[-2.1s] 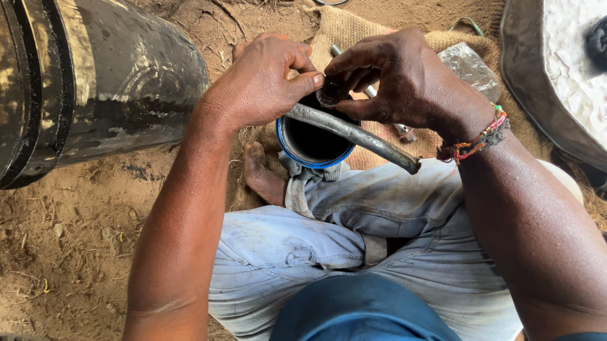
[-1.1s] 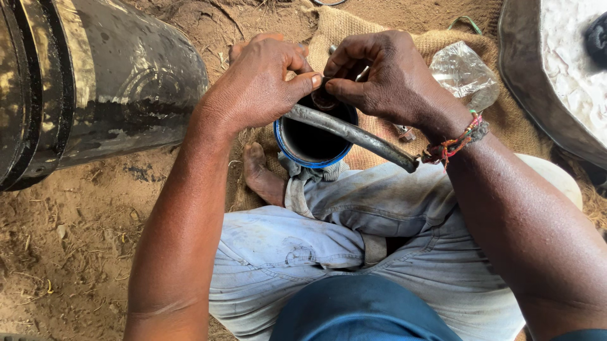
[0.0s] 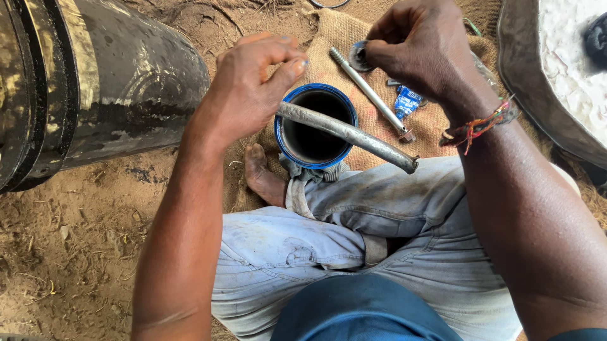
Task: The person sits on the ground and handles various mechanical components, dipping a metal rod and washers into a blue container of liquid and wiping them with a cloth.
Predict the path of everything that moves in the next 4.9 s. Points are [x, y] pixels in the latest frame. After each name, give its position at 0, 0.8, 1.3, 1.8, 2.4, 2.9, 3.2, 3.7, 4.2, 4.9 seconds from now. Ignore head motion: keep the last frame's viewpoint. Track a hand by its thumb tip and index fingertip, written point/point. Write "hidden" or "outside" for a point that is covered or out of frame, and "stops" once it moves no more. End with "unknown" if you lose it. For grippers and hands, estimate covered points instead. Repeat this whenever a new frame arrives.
round metal washer: [360, 56] [387, 68] [398, 77] stops
grey cloth rag: [313, 172] [313, 172] [319, 174] [268, 204] [300, 266] [291, 289] [319, 254] [308, 253] [311, 251] [322, 252]
left hand: [301, 66]/[303, 57] [281, 155]/[285, 158] [317, 167]/[299, 154] [254, 214]/[254, 220] [307, 305]/[294, 298] [273, 275]/[270, 282] [329, 297]/[329, 290] [313, 281]/[300, 283] [290, 252]/[286, 240] [267, 175]/[268, 168]
right hand: [369, 51]/[373, 46] [388, 61]/[397, 56] [398, 32]/[395, 24] [366, 244]/[361, 208] [311, 268]/[291, 258] [310, 264]/[284, 258] [340, 226]/[319, 231] [316, 254]/[297, 238] [308, 260]/[297, 242] [387, 178]/[378, 161]

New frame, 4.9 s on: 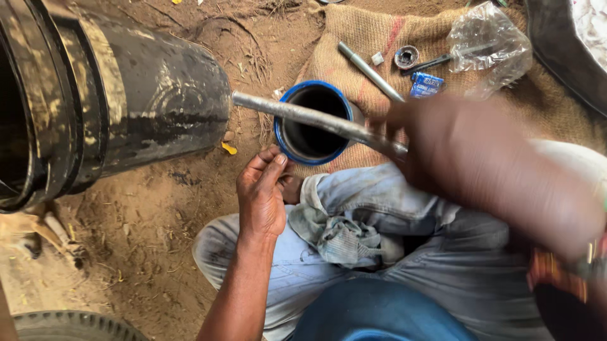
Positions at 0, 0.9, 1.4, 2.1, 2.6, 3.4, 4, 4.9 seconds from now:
bent silver metal pipe: [321, 119] [321, 119] [321, 119] [321, 119] [334, 112] [329, 81] [308, 85] [322, 98]
left hand: [279, 159]/[280, 153] [286, 151]/[284, 149] [287, 150]/[285, 148] [294, 140]/[285, 128] [312, 120]/[320, 90] [298, 114]/[294, 89] [309, 135]/[296, 114] [321, 133]/[309, 115]
right hand: [386, 149]/[378, 134] [343, 75]/[346, 78] [345, 77]/[349, 84] [382, 57]/[378, 55] [381, 57]/[379, 55] [381, 23]/[389, 42] [369, 76]/[364, 71] [366, 86]/[360, 84]

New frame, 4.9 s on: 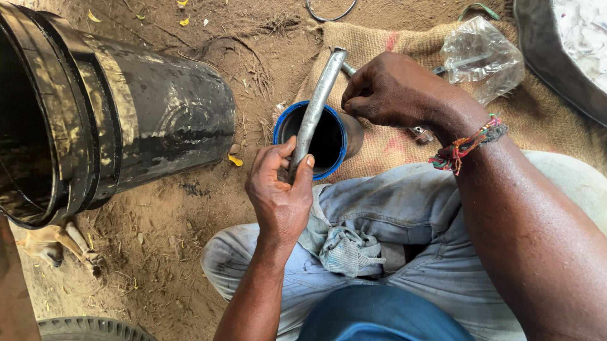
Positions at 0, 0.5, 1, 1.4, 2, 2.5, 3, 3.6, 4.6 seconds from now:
left hand: [309, 159]/[296, 142] [311, 159]/[296, 142] [310, 160]/[294, 140] [306, 165]/[284, 144] [272, 141]/[271, 132] [275, 137]/[276, 130] stops
right hand: [354, 109]/[350, 104] [345, 122]/[351, 112] [345, 129]/[353, 118] [345, 128]/[354, 118] [347, 127]/[355, 116] stops

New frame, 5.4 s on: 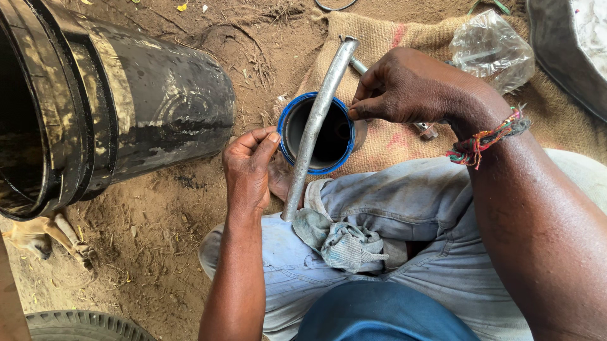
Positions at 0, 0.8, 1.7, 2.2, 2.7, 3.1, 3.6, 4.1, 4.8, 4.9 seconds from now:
grey cloth rag: [341, 242] [341, 242] [341, 242] [341, 242] [341, 242] [341, 242] [341, 242] [341, 242] [339, 247] [337, 254]
left hand: [277, 137]/[277, 129] [280, 137]/[279, 129] [279, 137]/[278, 128] [276, 138]/[277, 130] [271, 138]/[274, 130] [272, 140]/[276, 132] [273, 142]/[277, 135] [265, 144]/[266, 135] [360, 268]/[362, 252] [359, 265]/[363, 255]
right hand: [354, 116]/[358, 107] [354, 119]/[358, 109] [352, 119]/[357, 108] [353, 119]/[359, 109] [353, 108]/[364, 107] [352, 106]/[370, 110] [354, 101]/[365, 105] [362, 99]/[370, 99] [424, 100]/[418, 84] [412, 131]/[410, 110]

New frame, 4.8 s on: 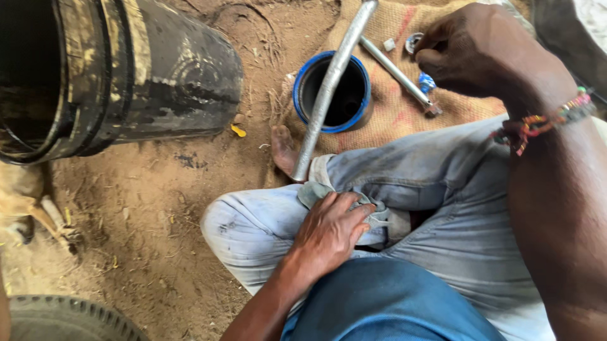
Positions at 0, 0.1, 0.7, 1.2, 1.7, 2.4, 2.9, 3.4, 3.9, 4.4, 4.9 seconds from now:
grey cloth rag: [346, 203] [344, 210] [364, 265] [360, 256] [321, 275] [332, 307] [336, 287] [320, 296] [286, 265] [317, 286] [272, 301]
left hand: [366, 225]/[368, 210] [365, 223]/[369, 214] [352, 254]/[347, 250] [353, 297]/[337, 269] [298, 286]/[289, 261] [301, 304]/[299, 299] [337, 317]/[318, 293] [319, 301]/[305, 281] [265, 275]/[285, 261] [286, 317]/[277, 294] [267, 296]/[255, 287]
right hand: [430, 56]/[423, 47] [421, 75]/[418, 61] [370, 242]/[346, 222] [381, 239]/[349, 235] [339, 284]/[315, 257] [341, 318]/[331, 292] [336, 270]/[344, 271] [323, 311]/[313, 306] outside/[288, 287] [325, 255]/[323, 242] [294, 323]/[279, 288]

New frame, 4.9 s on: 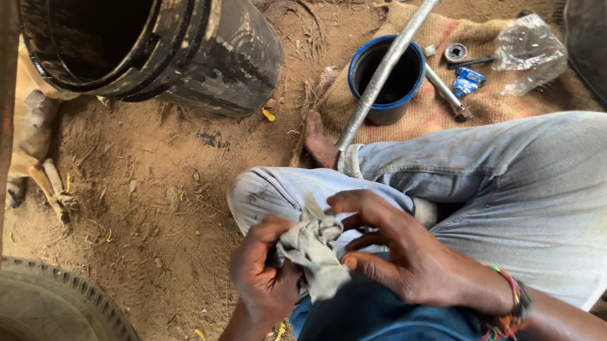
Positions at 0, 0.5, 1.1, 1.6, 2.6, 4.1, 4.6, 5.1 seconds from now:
grey cloth rag: [313, 250] [353, 234] [333, 256] [342, 247] [376, 219] [389, 189] stops
left hand: [307, 245]/[297, 232] [346, 275]/[349, 251] [340, 261]/[318, 244] [338, 251]/[324, 242] [328, 209]/[325, 201] [335, 65]/[336, 66] [344, 61]/[346, 59] [346, 61]/[348, 58]
right hand: [346, 262]/[328, 230] [355, 230]/[345, 220] [350, 266]/[344, 249] [355, 246]/[341, 234] [382, 222]/[375, 187] [448, 60]/[450, 58] [445, 62]/[446, 60] [444, 62]/[444, 59]

